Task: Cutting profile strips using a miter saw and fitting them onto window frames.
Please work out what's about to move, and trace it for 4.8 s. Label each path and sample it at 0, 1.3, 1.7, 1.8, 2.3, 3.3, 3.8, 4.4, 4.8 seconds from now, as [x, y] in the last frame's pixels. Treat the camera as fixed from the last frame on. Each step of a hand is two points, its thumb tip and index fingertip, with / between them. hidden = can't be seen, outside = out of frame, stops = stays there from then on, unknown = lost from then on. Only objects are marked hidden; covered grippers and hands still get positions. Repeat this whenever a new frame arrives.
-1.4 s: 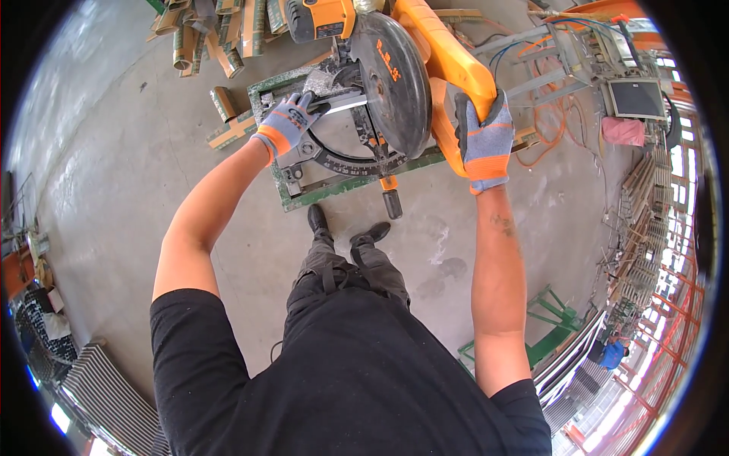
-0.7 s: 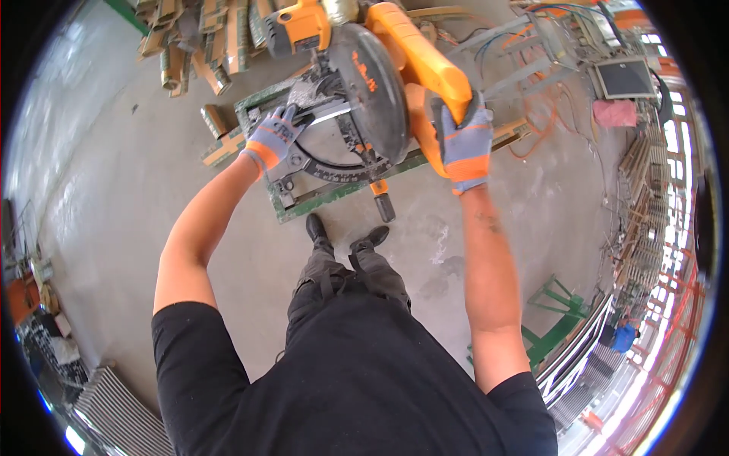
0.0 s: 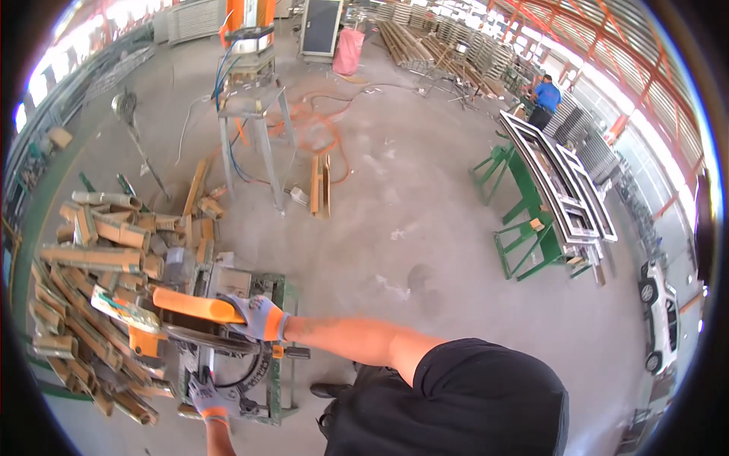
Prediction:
short white profile strip: [206, 365] [217, 368] [236, 383] [318, 367] [481, 290] [561, 216] stops
orange miter saw head: [188, 323] [170, 313] [170, 313] [170, 313] hidden hidden hidden hidden hidden
left hand: [211, 386]/[205, 369] [235, 394]/[223, 377] [239, 405]/[226, 395] [324, 381]/[309, 376] [485, 280]/[483, 284] [534, 212]/[533, 212] [553, 214]/[558, 215] stops
right hand: [232, 324]/[226, 291] [431, 292]/[425, 291] [469, 401]/[473, 403] [483, 375]/[483, 378] [494, 292]/[493, 280] [563, 221]/[564, 225] [560, 219]/[560, 223] stops

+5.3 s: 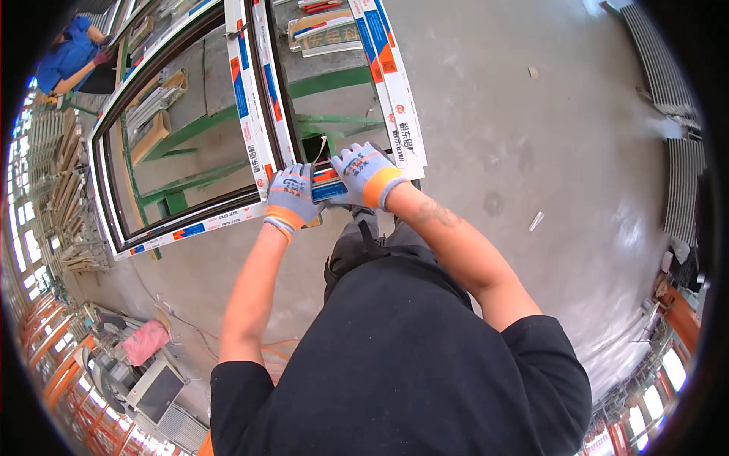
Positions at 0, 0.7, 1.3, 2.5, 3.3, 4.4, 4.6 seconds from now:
short white profile strip: [326, 176] [326, 177] [332, 176] [353, 177] [356, 187] [355, 133] [355, 126]
white window frame: [233, 97] [233, 97] [233, 97] [242, 123] [252, 118] [224, 100] [219, 99]
left hand: [326, 198]/[306, 167] [327, 196]/[309, 166] [332, 194]/[320, 168] [355, 197]/[335, 170] [349, 206]/[333, 175] [363, 151]/[335, 128] [356, 134]/[333, 125]
right hand: [340, 185]/[342, 166] [348, 177]/[346, 166] [349, 179]/[347, 168] [370, 126]/[371, 124] [460, 137]/[460, 126] [389, 77]/[409, 48] [384, 76]/[407, 49]

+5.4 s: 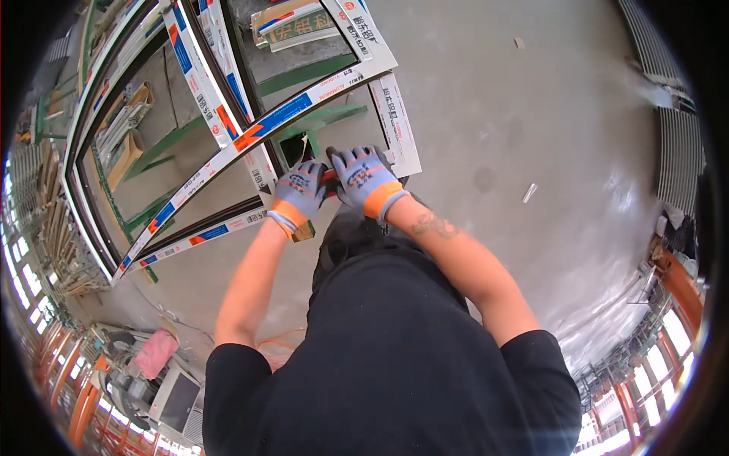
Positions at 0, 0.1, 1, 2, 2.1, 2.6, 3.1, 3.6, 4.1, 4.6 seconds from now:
short white profile strip: [330, 176] [327, 177] [324, 172] [332, 167] [331, 166] [331, 167] [481, 259] [531, 342] [556, 349] [538, 372]
left hand: [324, 189]/[320, 171] [319, 187]/[315, 171] [317, 186]/[307, 162] [324, 181]/[310, 161] [324, 181]/[311, 163] [325, 179]/[315, 164] [440, 255]/[450, 243] [523, 324]/[536, 323] [564, 336]/[571, 339] [551, 367]/[550, 370]
right hand: [340, 186]/[336, 155] [336, 183]/[335, 157] [339, 168]/[337, 160] [353, 184]/[347, 152] [351, 186]/[347, 154] [348, 165]/[343, 144] [503, 278]/[511, 264] [530, 360]/[535, 354] [542, 360]/[546, 358] [524, 376]/[524, 375]

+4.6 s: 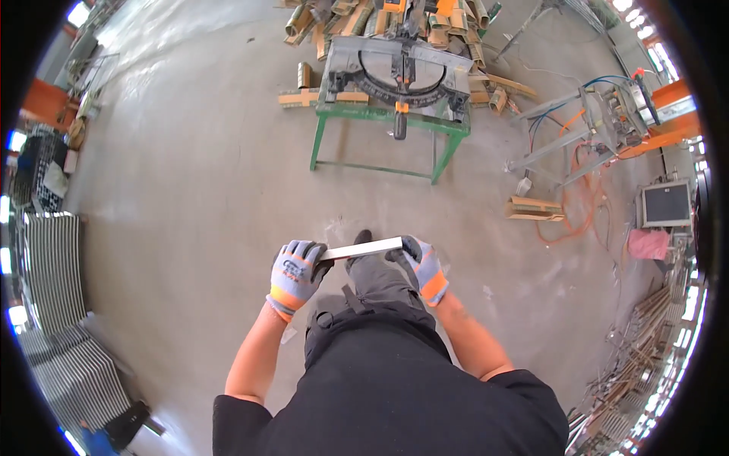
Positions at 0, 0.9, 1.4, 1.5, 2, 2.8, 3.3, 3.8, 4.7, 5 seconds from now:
short white profile strip: [359, 250] [378, 66] [382, 64] [389, 66] [387, 66] [388, 63] [387, 66] [387, 65] [314, 70] [292, 125]
orange miter saw head: [419, 9] [419, 9] [427, 7] [430, 8] [432, 30] [427, 36] [426, 31] [425, 42] outside outside
left hand: [327, 264]/[324, 248] [351, 72]/[361, 67] [356, 60]/[372, 64] [362, 63]/[378, 67] [366, 65]/[375, 61] [361, 61]/[379, 64] [363, 65]/[370, 67] [361, 63]/[371, 66] [296, 76]/[307, 70] [280, 121]/[292, 113]
right hand: [397, 251]/[393, 246] [510, 37]/[511, 42] outside outside [465, 26]/[468, 27] [461, 47]/[465, 45] [462, 44]/[466, 43] [450, 72]/[466, 66] [500, 19]/[504, 28] [429, 245]/[435, 245]

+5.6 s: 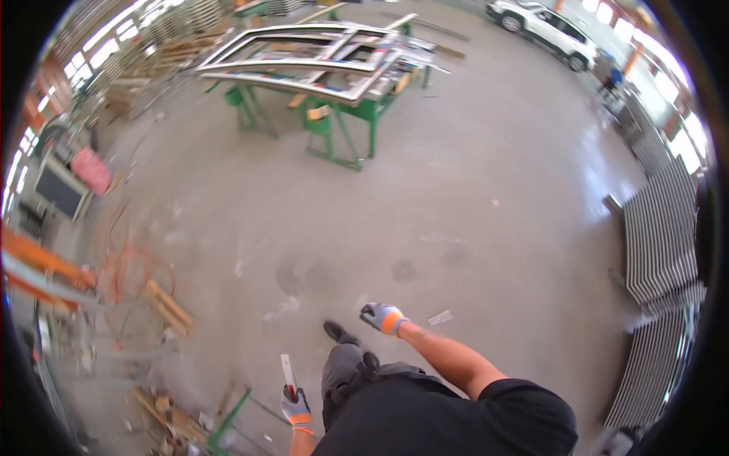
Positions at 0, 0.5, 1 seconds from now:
short white profile strip: [288, 375] [335, 205] hidden
left hand: [297, 391]/[291, 388] [326, 216]/[322, 210] [379, 147]/[375, 139]
right hand: [363, 314]/[366, 313] [414, 218]/[417, 222] [385, 141]/[376, 139]

